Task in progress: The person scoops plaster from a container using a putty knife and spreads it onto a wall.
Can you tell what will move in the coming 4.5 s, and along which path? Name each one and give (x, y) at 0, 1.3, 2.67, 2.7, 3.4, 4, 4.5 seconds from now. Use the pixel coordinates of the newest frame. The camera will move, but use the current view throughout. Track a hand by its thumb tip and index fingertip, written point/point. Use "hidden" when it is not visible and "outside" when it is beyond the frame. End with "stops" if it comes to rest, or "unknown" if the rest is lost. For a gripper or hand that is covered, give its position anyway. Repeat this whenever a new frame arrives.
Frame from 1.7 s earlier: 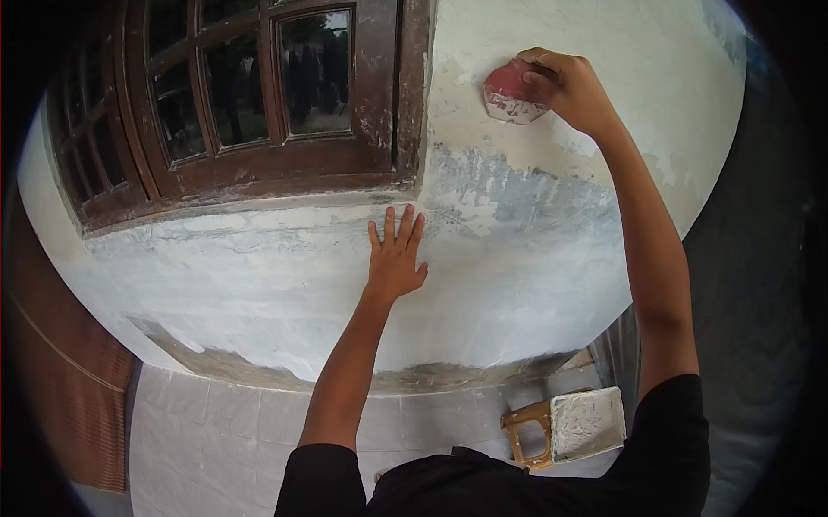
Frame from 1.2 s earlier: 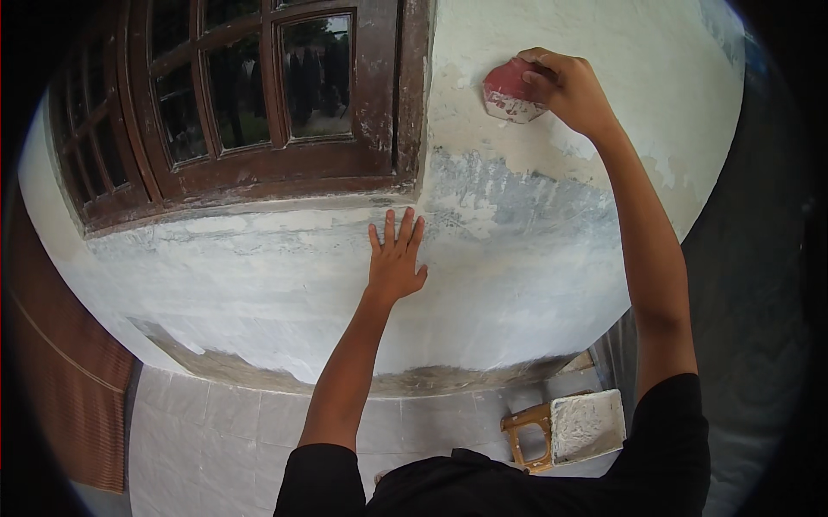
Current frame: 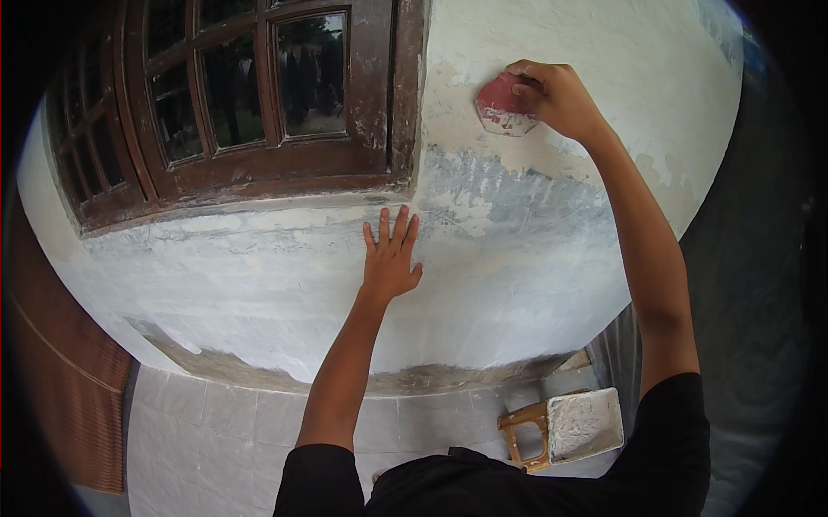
red plastic putty knife: (510, 103) (479, 109) (499, 118) (506, 113) (523, 142) (522, 180) (524, 95)
right hand: (524, 84)/(515, 70) (497, 88)/(486, 72) (510, 98)/(501, 85) (516, 95)/(508, 82) (546, 134)/(545, 126) (543, 182)/(541, 177) (541, 87)/(535, 74)

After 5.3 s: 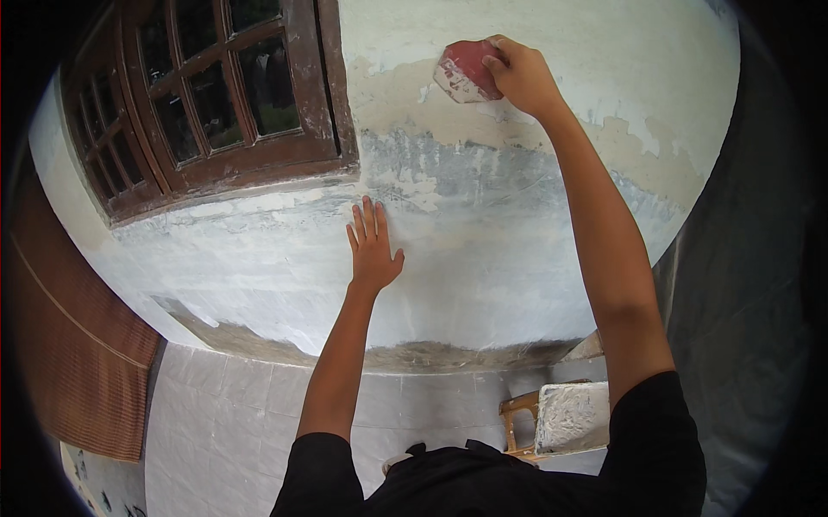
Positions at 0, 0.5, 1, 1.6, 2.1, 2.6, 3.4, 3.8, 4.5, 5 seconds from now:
red plastic putty knife: (470, 71) (551, 101) (581, 343) (546, 458) (536, 440) (530, 437) (515, 441) (522, 447) (534, 446) (563, 425)
left hand: (397, 250)/(378, 205) (454, 278)/(455, 234) (525, 377)/(531, 365) (514, 442)/(513, 436) (524, 421)/(513, 420) (532, 412)/(530, 418) (536, 408)/(532, 414) (536, 408)/(532, 413) (533, 411)/(525, 416) (529, 421)/(514, 413)
right hand: (490, 62)/(486, 46) (572, 100)/(571, 93) (594, 346)/(593, 340) (547, 461)/(546, 461) (522, 444)/(535, 430) (516, 437)/(526, 424) (499, 444)/(513, 429) (517, 452)/(515, 452) (532, 455)/(532, 457) (569, 427)/(574, 420)

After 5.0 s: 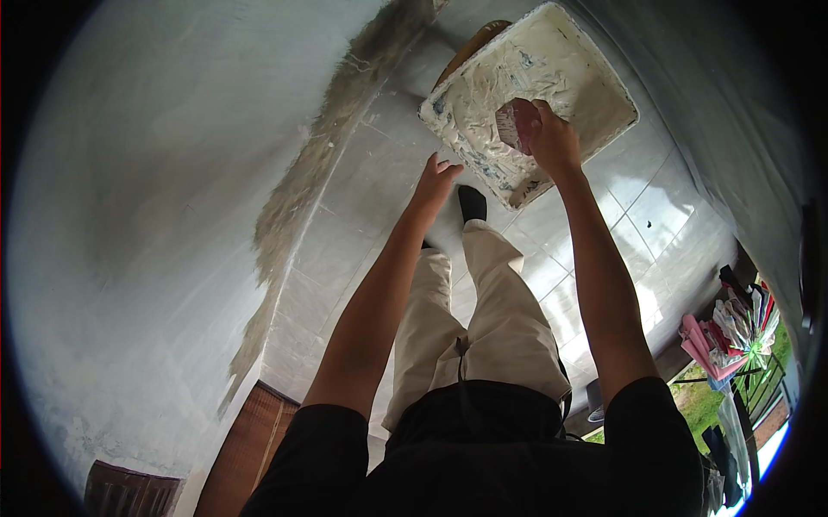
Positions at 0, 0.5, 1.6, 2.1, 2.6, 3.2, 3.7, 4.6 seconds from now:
red plastic putty knife: (520, 125) (512, 128) (523, 122) (534, 126) (546, 125) (546, 95) (109, 61) hidden
left hand: (460, 166)/(434, 154) (465, 170)/(454, 164) (451, 183)/(445, 177) (446, 188)/(438, 179) (439, 186)/(432, 176) (391, 154)/(391, 133) (156, 268)/(164, 208) (107, 409)/(85, 432)
right hand: (532, 124)/(533, 104) (529, 120)/(526, 101) (534, 113)/(531, 95) (541, 117)/(541, 101) (565, 127)/(563, 113) (581, 116)/(574, 100) (154, 83)/(146, 11) unknown

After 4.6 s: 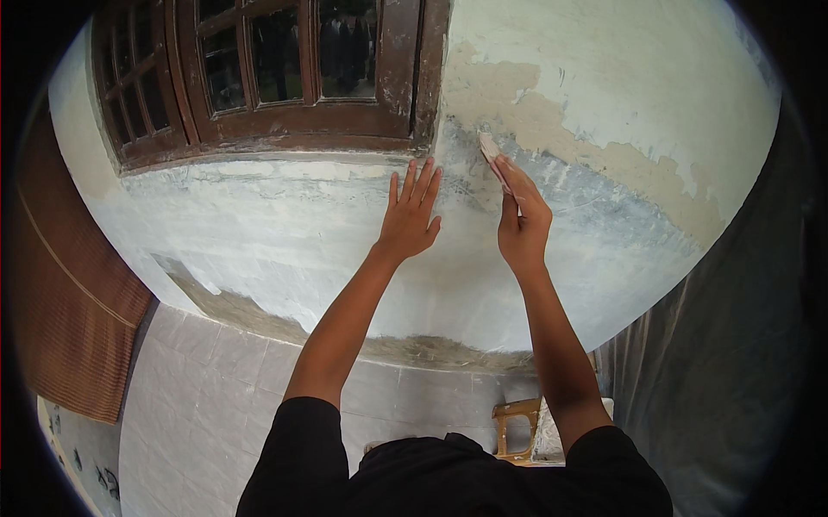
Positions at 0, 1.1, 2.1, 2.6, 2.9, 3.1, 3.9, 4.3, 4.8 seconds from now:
red plastic putty knife: (497, 165) (472, 156) (467, 134) (472, 134) (477, 164) (476, 137) (518, 172) (503, 140) (518, 147)
right hand: (507, 188)/(504, 161) (465, 188)/(450, 169) (464, 173)/(449, 154) (466, 171)/(450, 153) (466, 191)/(455, 175) (472, 174)/(458, 156) (514, 201)/(504, 176) (521, 147)/(521, 136) (535, 155)/(537, 142)

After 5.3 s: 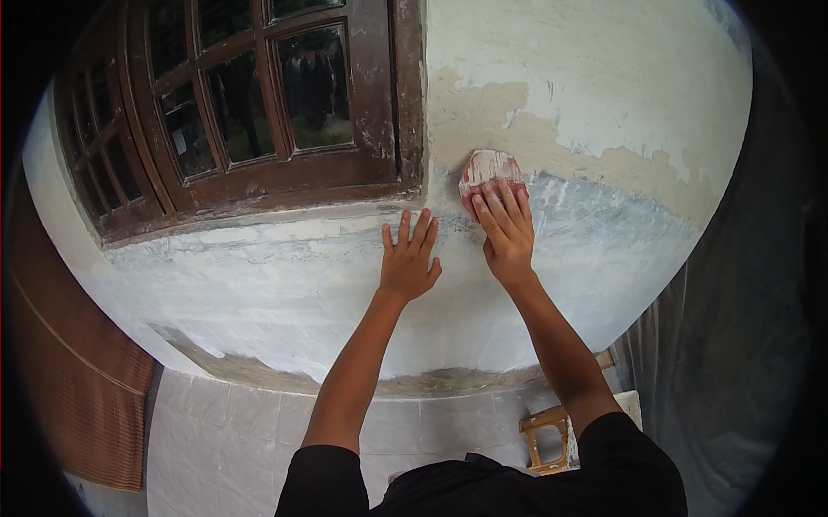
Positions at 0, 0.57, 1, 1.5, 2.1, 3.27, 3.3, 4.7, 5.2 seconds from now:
red plastic putty knife: (490, 182) (493, 197) (510, 206) (532, 193) (484, 181) (580, 370) (584, 372) (563, 453) (552, 456)
right hand: (496, 220)/(478, 194) (489, 235)/(473, 210) (511, 230)/(506, 209) (541, 210)/(539, 191) (475, 213)/(461, 193) (587, 380)/(592, 370) (591, 383)/(595, 373) (552, 462)/(561, 448) (539, 464)/(548, 449)

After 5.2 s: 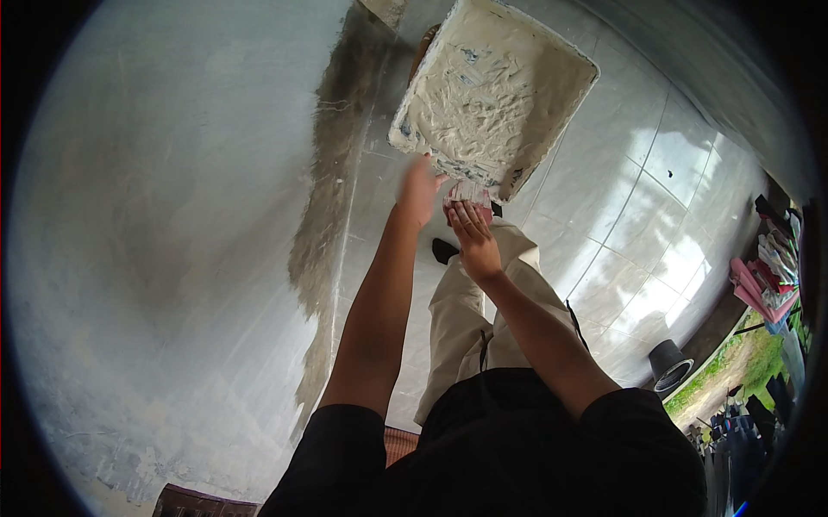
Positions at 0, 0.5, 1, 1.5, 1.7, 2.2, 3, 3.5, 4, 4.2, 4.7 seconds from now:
red plastic putty knife: (468, 204) (489, 175) (469, 133) (458, 130) (463, 132) (480, 131) (301, 146) (108, 408) (141, 500) (153, 505) (133, 481)
left hand: (423, 152)/(428, 171) (425, 153)/(432, 169) (426, 158)/(432, 172) (428, 161)/(433, 170) (427, 165)/(433, 173) (426, 174)/(428, 178) (295, 228)/(322, 197) (182, 422)/(172, 378) (174, 466)/(160, 472) (175, 449)/(154, 465) (175, 414)/(148, 429)
right hand: (464, 234)/(451, 210) (503, 182)/(506, 164) (478, 131)/(481, 116) (469, 124)/(468, 108) (470, 123)/(468, 108) (493, 121)/(491, 110) (321, 127)/(285, 106) (107, 415)/(92, 397) (143, 495)/(140, 505) (158, 492)/(163, 511) (149, 469)/(150, 484)

